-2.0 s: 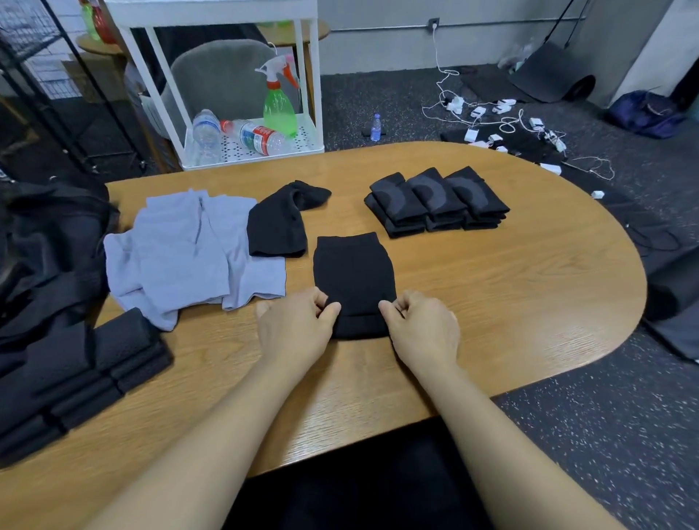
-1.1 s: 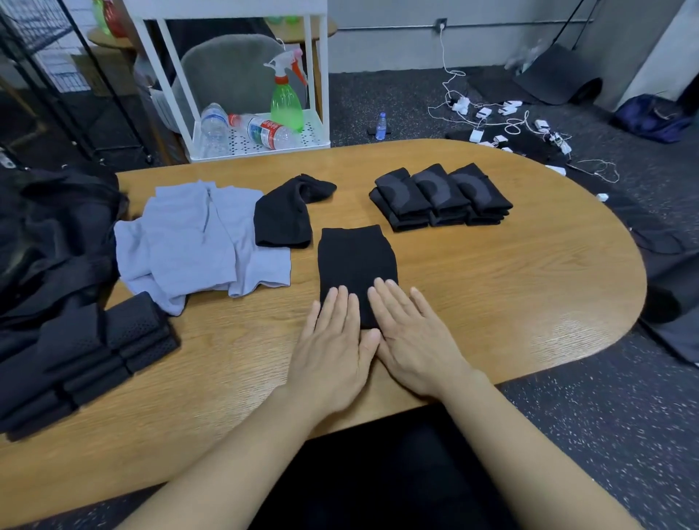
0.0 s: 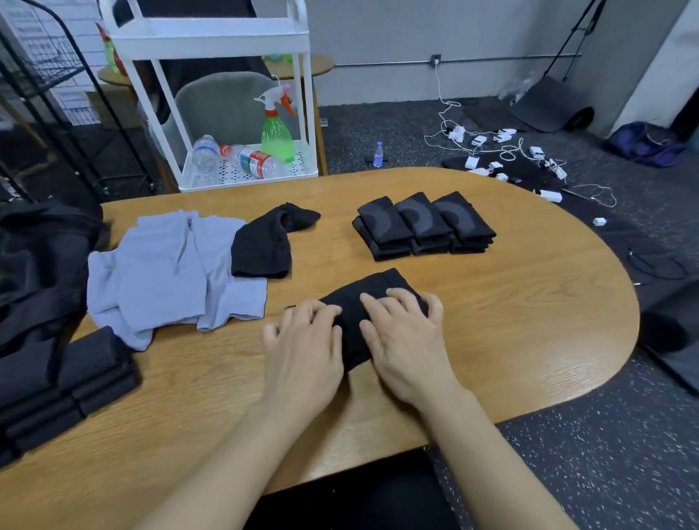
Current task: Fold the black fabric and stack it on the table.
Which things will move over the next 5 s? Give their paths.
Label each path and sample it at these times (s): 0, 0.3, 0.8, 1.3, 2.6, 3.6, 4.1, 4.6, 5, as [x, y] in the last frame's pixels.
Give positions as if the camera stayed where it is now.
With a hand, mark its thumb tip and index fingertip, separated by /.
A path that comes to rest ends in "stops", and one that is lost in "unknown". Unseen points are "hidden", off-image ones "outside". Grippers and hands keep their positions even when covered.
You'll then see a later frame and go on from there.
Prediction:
black knee sleeve: [355, 317] [347, 306] [364, 312] [356, 319] [344, 326] [344, 305] [346, 291] [349, 299] [348, 325]
left hand: [336, 321]/[342, 299] [374, 335]/[365, 334] [360, 333]/[356, 319] [336, 323]/[354, 306] [316, 366]/[331, 355] [317, 297]/[304, 310] [348, 341]/[355, 301] [331, 331]/[343, 310] [324, 343]/[340, 332]
right hand: [368, 318]/[366, 304] [380, 295]/[367, 278] [397, 336]/[396, 312] [399, 319]/[393, 310] [374, 394]/[357, 345] [384, 305]/[396, 317] [342, 354]/[340, 315] [363, 340]/[376, 298] [375, 371]/[369, 341]

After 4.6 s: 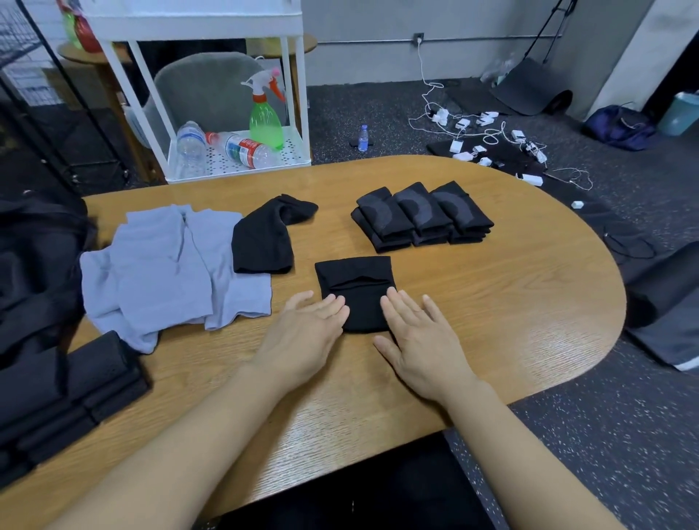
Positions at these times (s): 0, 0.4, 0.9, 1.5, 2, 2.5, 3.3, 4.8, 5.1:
black knee sleeve: [357, 293] [359, 319] [360, 305] [358, 298] [387, 276] [351, 298] [346, 251] [344, 228] [344, 228]
black knee sleeve: [265, 234] [265, 234] [265, 234] [265, 234] [265, 234] [265, 234] [265, 234] [270, 236] [262, 218]
left hand: [340, 326]/[350, 303] [340, 339]/[351, 326] [335, 307]/[337, 317] [325, 280]/[310, 267] [357, 283]/[359, 256] [345, 309]/[325, 275] [336, 242]/[336, 245] [255, 217]/[270, 205] [239, 190]/[263, 175]
right hand: [376, 335]/[383, 291] [385, 362]/[378, 333] [394, 314]/[388, 312] [393, 273]/[401, 282] [366, 302]/[357, 269] [370, 314]/[372, 275] [359, 295]/[362, 281] [302, 213]/[301, 219] [309, 200]/[299, 173]

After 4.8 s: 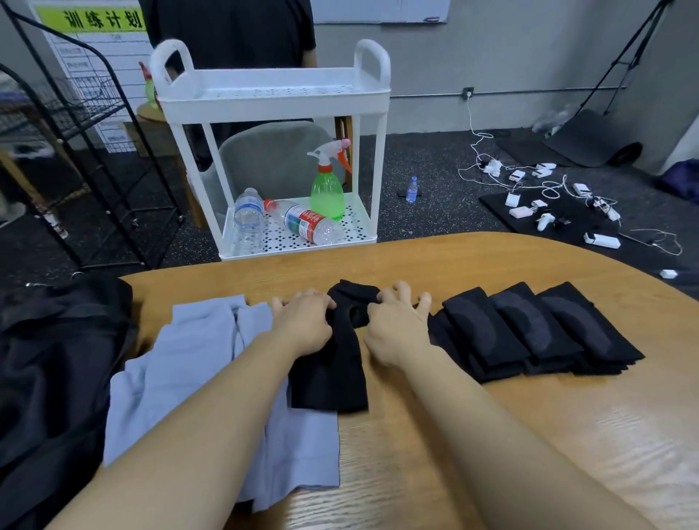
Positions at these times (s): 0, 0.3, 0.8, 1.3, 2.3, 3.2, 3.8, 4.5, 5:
black knee sleeve: [336, 348] [336, 350] outside outside outside outside outside outside outside
left hand: [316, 316]/[334, 298] [307, 299]/[336, 276] [403, 470]/[446, 429] outside/[397, 490] outside/[383, 486] [437, 528]/[383, 403] outside/[390, 470] outside outside
right hand: [377, 320]/[373, 323] [397, 321]/[383, 281] [568, 474]/[523, 401] [488, 522]/[461, 456] outside/[495, 521] [435, 514]/[430, 420] outside/[459, 459] outside outside

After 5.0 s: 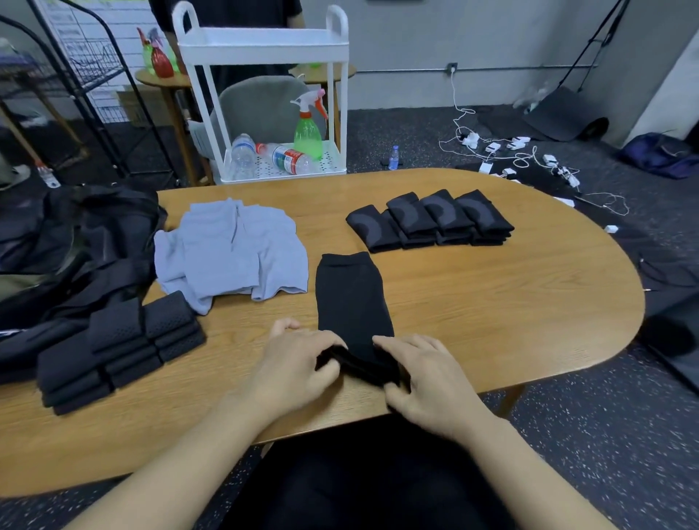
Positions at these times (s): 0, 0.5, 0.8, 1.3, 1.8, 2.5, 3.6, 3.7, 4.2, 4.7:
black knee sleeve: [354, 317] [355, 299] [354, 298] [356, 299] [356, 297] [371, 304] [389, 309] [385, 313] [378, 312] [372, 309]
left hand: [341, 357]/[350, 354] [336, 303]/[325, 322] [338, 307]/[328, 318] [331, 313]/[323, 304] [368, 355]/[354, 307] [334, 316]/[333, 304] [394, 309]/[381, 309] [391, 311]/[383, 302] [368, 313]/[376, 299] [364, 335]/[353, 303]
right hand: [384, 380]/[369, 331] [384, 308]/[388, 326] [384, 312]/[391, 327] [388, 312]/[396, 313] [373, 345]/[377, 317] [341, 355]/[354, 335] [420, 317]/[428, 334] [420, 323]/[427, 341] [405, 329]/[405, 337] [390, 330]/[393, 294]

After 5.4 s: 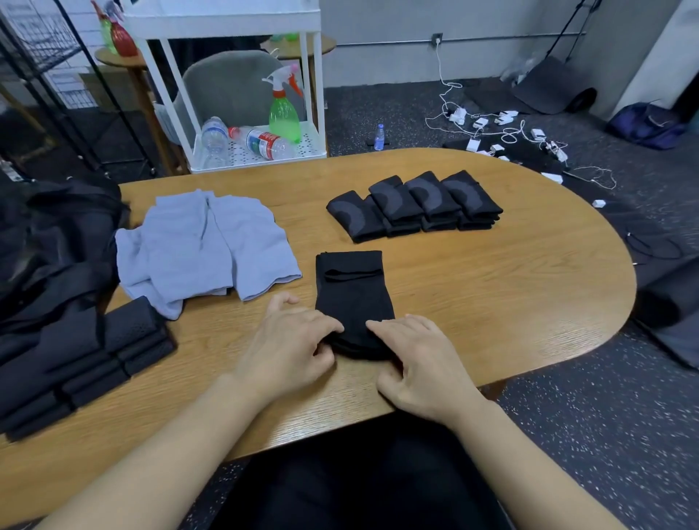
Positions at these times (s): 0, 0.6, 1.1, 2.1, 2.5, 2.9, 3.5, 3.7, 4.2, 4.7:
black knee sleeve: [354, 304] [353, 286] [354, 286] [352, 292] [353, 284] [354, 276] [360, 269] [351, 276] [357, 277] [366, 279]
left hand: [326, 345]/[340, 332] [333, 284]/[323, 304] [324, 296]/[323, 296] [338, 316]/[335, 321] [345, 296]/[342, 298] [332, 259]/[328, 265] [352, 259]/[349, 240] [354, 289]/[334, 258] [335, 261]/[321, 279] [342, 267]/[332, 274]
right hand: [386, 367]/[369, 325] [374, 289]/[381, 288] [395, 287]/[396, 298] [375, 323]/[380, 314] [375, 296]/[368, 292] [374, 253]/[376, 250] [370, 261]/[368, 246] [362, 289]/[363, 253] [379, 254]/[377, 243] [388, 265]/[389, 271]

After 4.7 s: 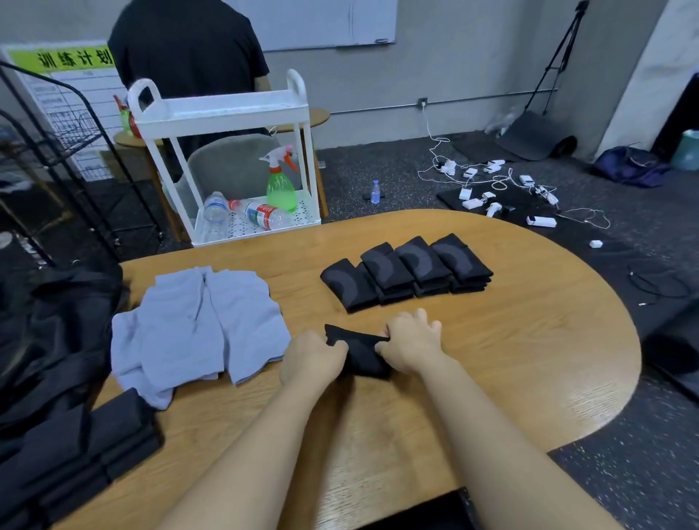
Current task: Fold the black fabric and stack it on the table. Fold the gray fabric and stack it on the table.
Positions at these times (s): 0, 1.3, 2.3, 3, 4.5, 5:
black knee sleeve: [360, 353] [361, 277] [348, 273] stops
gray knee sleeve: [248, 322] [248, 322] [248, 322] [254, 320] [326, 401] [325, 391]
left hand: [335, 342]/[325, 350] [356, 256]/[356, 243] [271, 315]/[268, 283] [216, 331]/[219, 319] [311, 367]/[290, 326] [293, 376]/[280, 336]
right hand: [381, 337]/[384, 342] [381, 272]/[379, 261] [323, 345]/[318, 321] [282, 345]/[288, 345] [308, 358]/[328, 319] [334, 355]/[354, 321]

